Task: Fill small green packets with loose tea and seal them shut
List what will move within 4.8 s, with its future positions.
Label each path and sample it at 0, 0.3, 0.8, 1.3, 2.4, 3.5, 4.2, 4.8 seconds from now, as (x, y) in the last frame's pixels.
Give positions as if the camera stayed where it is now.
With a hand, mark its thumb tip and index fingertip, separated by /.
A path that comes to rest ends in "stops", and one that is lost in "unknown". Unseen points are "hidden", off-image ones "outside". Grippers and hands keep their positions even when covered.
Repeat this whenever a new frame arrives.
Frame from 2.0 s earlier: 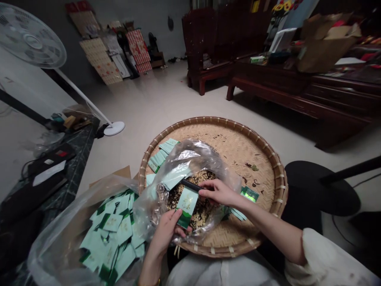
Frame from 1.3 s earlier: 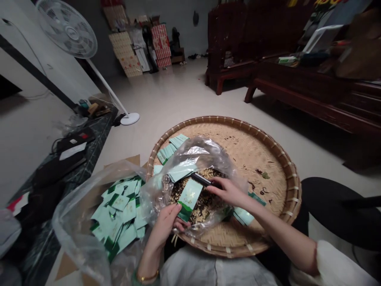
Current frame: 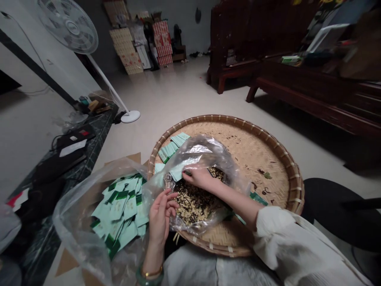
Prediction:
small green tea packet: (182, 169) (181, 171) (180, 174) (191, 202) (200, 210) (178, 200) (176, 199) (189, 197)
left hand: (167, 194)/(170, 190) (172, 193)/(173, 188) (173, 192)/(167, 182) (190, 199)/(189, 202) (187, 205)/(191, 205) (179, 204)/(175, 191) (178, 204)/(174, 192) (188, 203)/(185, 187)
right hand: (183, 175)/(183, 174) (180, 175)/(182, 178) (185, 176)/(183, 179) (198, 191)/(186, 181) (198, 210)/(197, 218) (199, 206)/(188, 183) (193, 199)/(187, 192) (202, 192)/(196, 184)

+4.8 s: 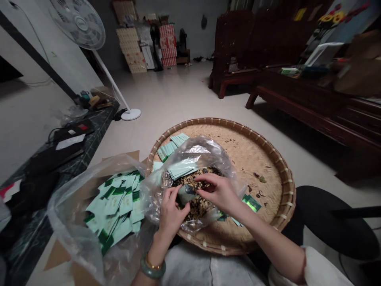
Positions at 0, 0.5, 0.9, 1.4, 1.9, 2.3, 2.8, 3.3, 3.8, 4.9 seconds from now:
small green tea packet: (186, 195) (186, 196) (186, 196) (185, 195) (185, 196) (185, 196) (185, 196) (185, 197) (186, 197) (187, 202)
left hand: (184, 201)/(182, 185) (186, 202)/(184, 185) (187, 201)/(184, 185) (187, 201)/(183, 185) (187, 200)/(183, 185) (188, 199)/(183, 184) (188, 200)/(184, 185) (187, 199)/(182, 185) (186, 200)/(183, 185) (184, 197)/(182, 199)
right hand: (198, 190)/(193, 182) (196, 195)/(188, 190) (197, 196)/(186, 190) (195, 198)/(188, 187) (198, 189)/(188, 184) (194, 194)/(191, 192) (191, 194)/(191, 195) (194, 193)/(189, 190) (202, 180)/(196, 177) (204, 186)/(201, 186)

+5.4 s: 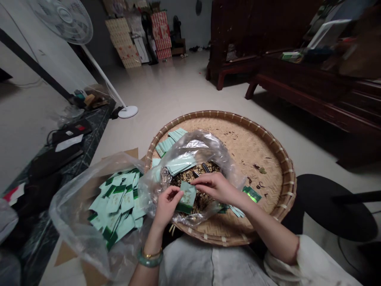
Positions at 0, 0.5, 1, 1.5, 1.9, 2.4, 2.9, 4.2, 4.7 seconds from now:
black handheld heat sealer: (205, 170) (205, 170) (205, 170) (205, 170) (205, 170) (208, 175) (210, 177) (210, 185) (207, 185)
left hand: (184, 192)/(182, 194) (181, 190)/(181, 189) (191, 200)/(188, 190) (193, 196)/(193, 198) (196, 197)/(194, 196) (190, 194)/(188, 190) (191, 195)/(188, 191) (192, 196)/(191, 199) (194, 197)/(191, 202)
right hand: (195, 187)/(190, 186) (202, 175)/(198, 174) (193, 178)/(193, 181) (190, 179)/(200, 188) (198, 172)/(196, 180) (211, 180)/(209, 169) (210, 182)/(205, 177) (211, 187)/(214, 193) (207, 187)/(210, 193)

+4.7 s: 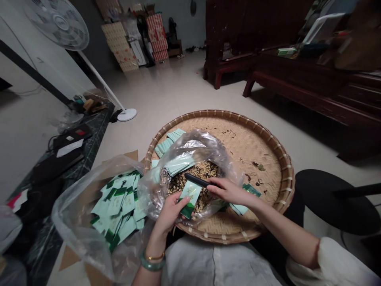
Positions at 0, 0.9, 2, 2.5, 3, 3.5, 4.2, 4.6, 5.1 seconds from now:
black handheld heat sealer: (205, 184) (206, 173) (207, 177) stops
small green tea packet: hidden (180, 163) (174, 168) (185, 194) (187, 201) (187, 202) (192, 198) (193, 195) (186, 196)
left hand: (192, 197)/(190, 201) (193, 197)/(194, 200) (157, 189)/(162, 180) (183, 193)/(182, 194) (186, 197)/(185, 195) (186, 197)/(186, 194) (180, 197)/(183, 195) (190, 205)/(188, 187) (183, 201)/(182, 191)
right hand: (205, 186)/(209, 192) (203, 175)/(202, 172) (178, 166)/(177, 169) (189, 186)/(180, 174) (192, 190)/(184, 181) (191, 190)/(190, 188) (194, 195)/(190, 200) (195, 194)/(189, 198) (196, 187)/(195, 192)

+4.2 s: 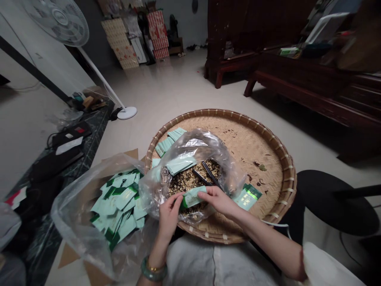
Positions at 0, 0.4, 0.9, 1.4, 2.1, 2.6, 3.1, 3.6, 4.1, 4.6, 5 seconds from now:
small green tea packet: (193, 197) (195, 195) (188, 196) (187, 196) (189, 198) (181, 194) (176, 194) (175, 193) (179, 191) (184, 191) (183, 194)
handful of loose tea: hidden hidden hidden hidden hidden hidden hidden (192, 188) (194, 181) (188, 175) (187, 177)
left hand: (181, 196)/(185, 194) (192, 204)/(190, 186) (184, 200)/(183, 191) (187, 201)/(185, 189) (189, 202)/(189, 188) (180, 199)/(177, 188) (177, 200)/(172, 188) (178, 200)/(171, 187) (180, 198)/(175, 185) (185, 195)/(179, 179) (185, 197)/(185, 182)
right hand: (196, 194)/(192, 199) (197, 194)/(190, 197) (198, 186)/(196, 191) (199, 194)/(192, 192) (193, 196)/(193, 202) (199, 191)/(193, 186) (196, 194)/(182, 179) (196, 195)/(188, 189) (200, 181)/(195, 174) (196, 186)/(187, 168) (194, 185)/(187, 170)

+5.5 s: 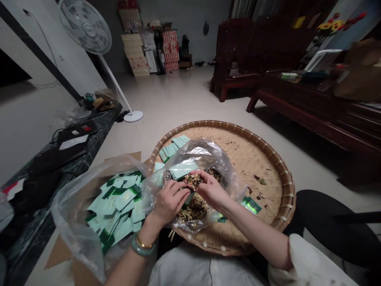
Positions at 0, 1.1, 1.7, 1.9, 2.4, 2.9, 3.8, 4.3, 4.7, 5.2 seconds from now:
handful of loose tea: (193, 181) (191, 188) (191, 189) (192, 186) hidden hidden hidden hidden hidden hidden
left hand: (186, 194)/(192, 191) (186, 195)/(190, 195) (185, 197)/(189, 196) (185, 197)/(189, 197) (186, 199)/(190, 198) (188, 201)/(192, 200) (188, 201)/(192, 200) (186, 200)/(191, 199) (187, 190)/(186, 187) (190, 196)/(184, 189)
right hand: (198, 190)/(192, 173) (197, 191)/(182, 181) (190, 192)/(185, 188) (192, 189)/(185, 183) (191, 192)/(186, 190) (190, 192)/(185, 192) (193, 187)/(190, 183) (188, 204)/(186, 198) (197, 190)/(195, 179) (201, 187)/(200, 182)

